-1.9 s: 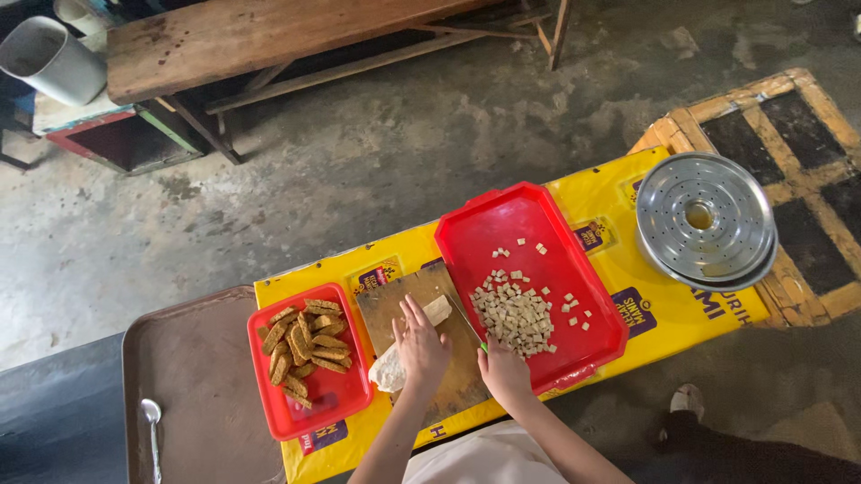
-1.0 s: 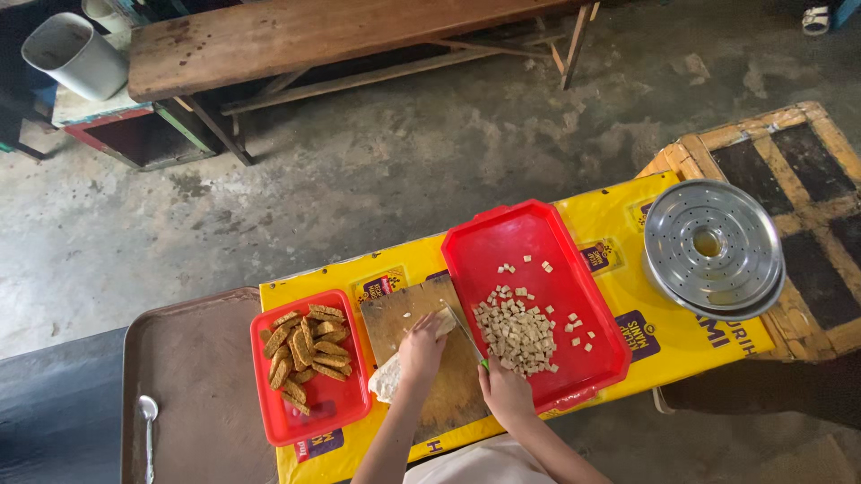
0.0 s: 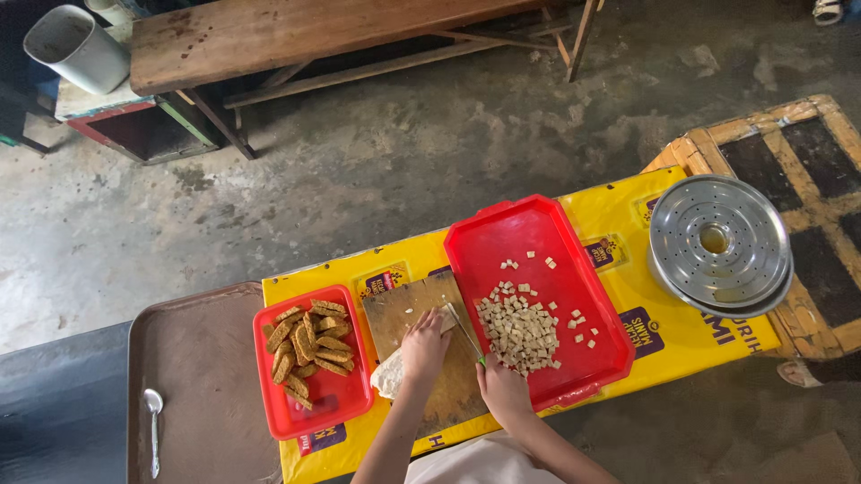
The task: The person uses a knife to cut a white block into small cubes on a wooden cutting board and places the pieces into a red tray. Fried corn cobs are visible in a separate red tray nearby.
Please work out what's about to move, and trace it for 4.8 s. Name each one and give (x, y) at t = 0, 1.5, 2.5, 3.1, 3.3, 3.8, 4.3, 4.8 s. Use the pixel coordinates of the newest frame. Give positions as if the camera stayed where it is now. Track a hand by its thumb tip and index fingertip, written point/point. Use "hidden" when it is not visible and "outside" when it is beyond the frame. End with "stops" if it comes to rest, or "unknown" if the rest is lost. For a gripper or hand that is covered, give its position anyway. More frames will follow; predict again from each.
green-handled knife: (471, 340) (474, 335) (471, 340) (468, 335) (467, 336) (476, 358) (512, 357) (484, 362)
bunch of white tempeh strips: (443, 319) (445, 317) (445, 318) (445, 315) (446, 314) (453, 337) (451, 340) (456, 334)
left hand: (448, 334)/(440, 312) (445, 336)/(438, 311) (444, 335)/(439, 314) (439, 334)/(437, 311) (439, 333)/(439, 312) (455, 353)/(449, 337) (455, 353)/(449, 332) (457, 353)/(451, 326)
right hand: (478, 365)/(491, 369) (482, 361)/(492, 363) (479, 361)/(491, 364) (476, 360)/(489, 357) (476, 359)/(487, 360) (484, 384)/(498, 383) (514, 385)/(525, 384) (491, 387)/(507, 388)

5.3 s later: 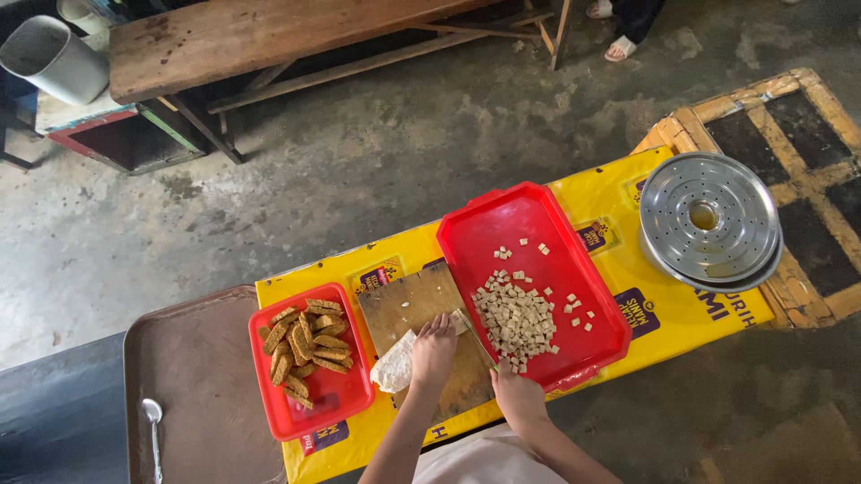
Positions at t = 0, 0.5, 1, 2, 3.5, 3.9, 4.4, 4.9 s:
green-handled knife: (482, 346) (478, 344) (476, 340) (528, 344) (527, 348) (480, 345) stops
right hand: (492, 373)/(506, 374) (486, 366)/(499, 365) (485, 365)/(498, 366) (527, 364)/(539, 369) (529, 372)/(540, 376) (492, 372)/(504, 374) stops

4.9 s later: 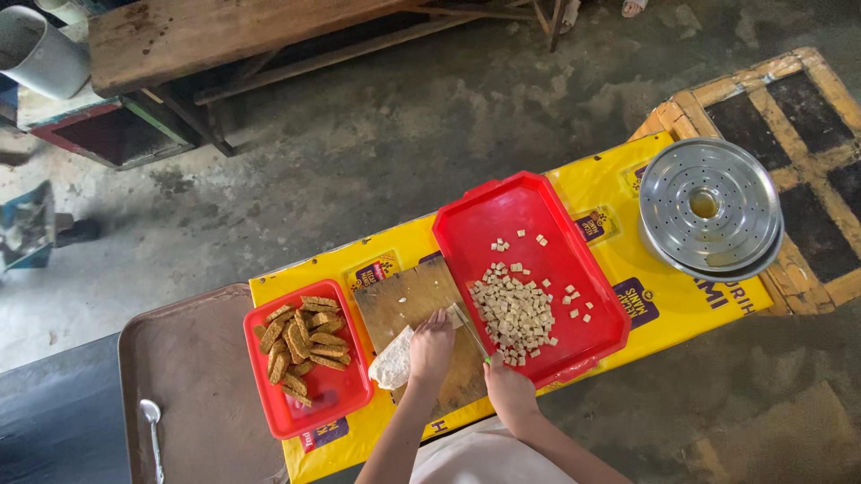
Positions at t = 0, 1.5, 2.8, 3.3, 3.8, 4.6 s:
green-handled knife: (476, 337) (475, 340) (475, 339) (477, 343) (532, 337) (530, 343)
right hand: (485, 368)/(499, 368) (486, 368)/(498, 368) (484, 369)/(497, 369) (483, 370)/(497, 370) (533, 364)/(545, 373) (531, 365)/(542, 373)

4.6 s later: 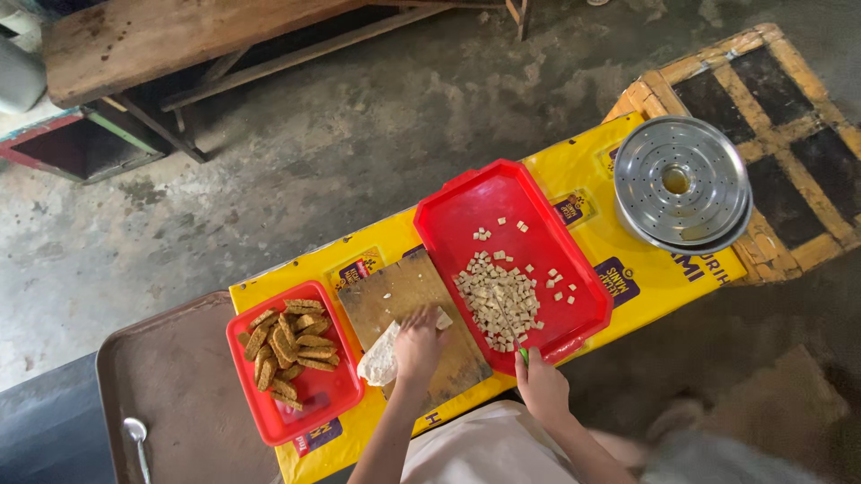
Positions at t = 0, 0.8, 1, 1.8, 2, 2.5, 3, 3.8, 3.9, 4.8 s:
green-handled knife: (515, 333) (540, 348) (501, 334) (462, 340) (463, 340) (460, 340) (460, 343) (528, 331) (529, 333) (524, 356)
left hand: (445, 330)/(436, 309) (470, 316)/(457, 277) (442, 336)/(421, 301) (439, 331)/(428, 313) (439, 333)/(429, 315) (438, 327)/(431, 316) (439, 331)/(431, 319) (477, 340)/(468, 299) (499, 345)/(498, 305) (372, 364)/(336, 366)
right hand: (517, 355)/(529, 362) (542, 370)/(553, 368) (507, 358)/(516, 358) (475, 367)/(488, 367) (474, 367)/(487, 368) (469, 368)/(483, 366) (472, 370)/(486, 370) (537, 357)/(551, 362) (540, 360)/(552, 358) (544, 383)/(557, 379)

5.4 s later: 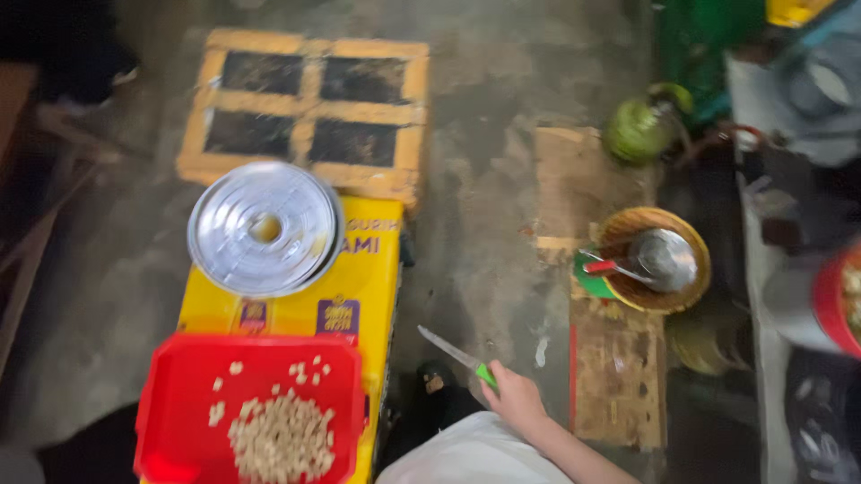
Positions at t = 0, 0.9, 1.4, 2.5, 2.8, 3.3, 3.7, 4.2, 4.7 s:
green-handled knife: (461, 358) (451, 350) (475, 328) (483, 336) (472, 328) (392, 353) stops
white tempeh block: hidden (347, 381) (336, 393) (352, 363) (349, 364) (360, 349) (358, 348) stops
left hand: (284, 395)/(266, 396) (369, 399)/(331, 368) (385, 356)/(378, 351) (364, 383)/(335, 345) (351, 383)/(326, 347) (360, 369)/(334, 333) (360, 369)/(329, 332) (356, 353)/(329, 333) (349, 340)/(335, 330)
right hand: (482, 382)/(494, 376) (465, 372)/(474, 368) (486, 345)/(496, 347) (487, 359)/(500, 365) (473, 364)/(483, 365) (407, 380)/(417, 371) (404, 376)/(415, 368) stops

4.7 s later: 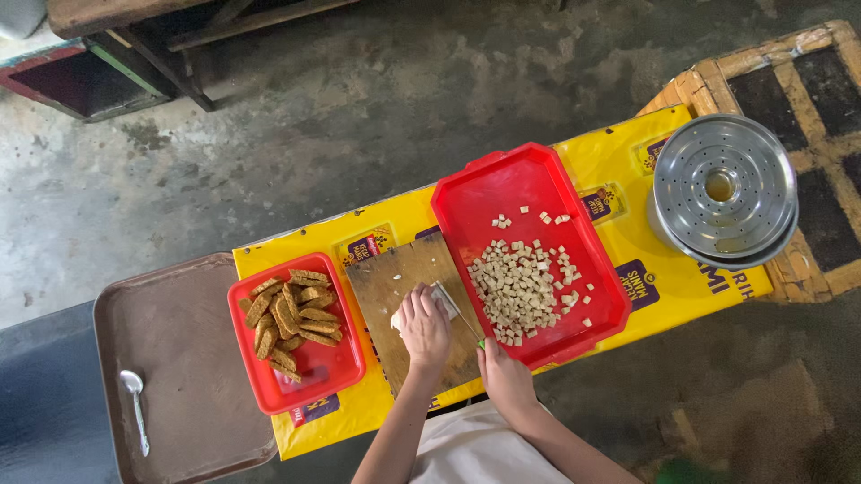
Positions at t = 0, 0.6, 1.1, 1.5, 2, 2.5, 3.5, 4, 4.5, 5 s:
green-handled knife: (467, 323) (464, 322) (464, 321) (464, 318) (454, 318) (464, 327) (448, 323) stops
left hand: (439, 301)/(429, 287) (440, 301)/(430, 290) (439, 301)/(430, 292) (439, 300)/(430, 293) (439, 300)/(429, 289) (435, 299)/(427, 290) (423, 312)/(411, 296) stops
right hand: (479, 352)/(489, 348) (475, 350)/(489, 351) (475, 350)/(489, 349) (472, 350)/(487, 350) (464, 343)/(478, 343) (476, 360)/(490, 359) (462, 355)/(474, 355) stops

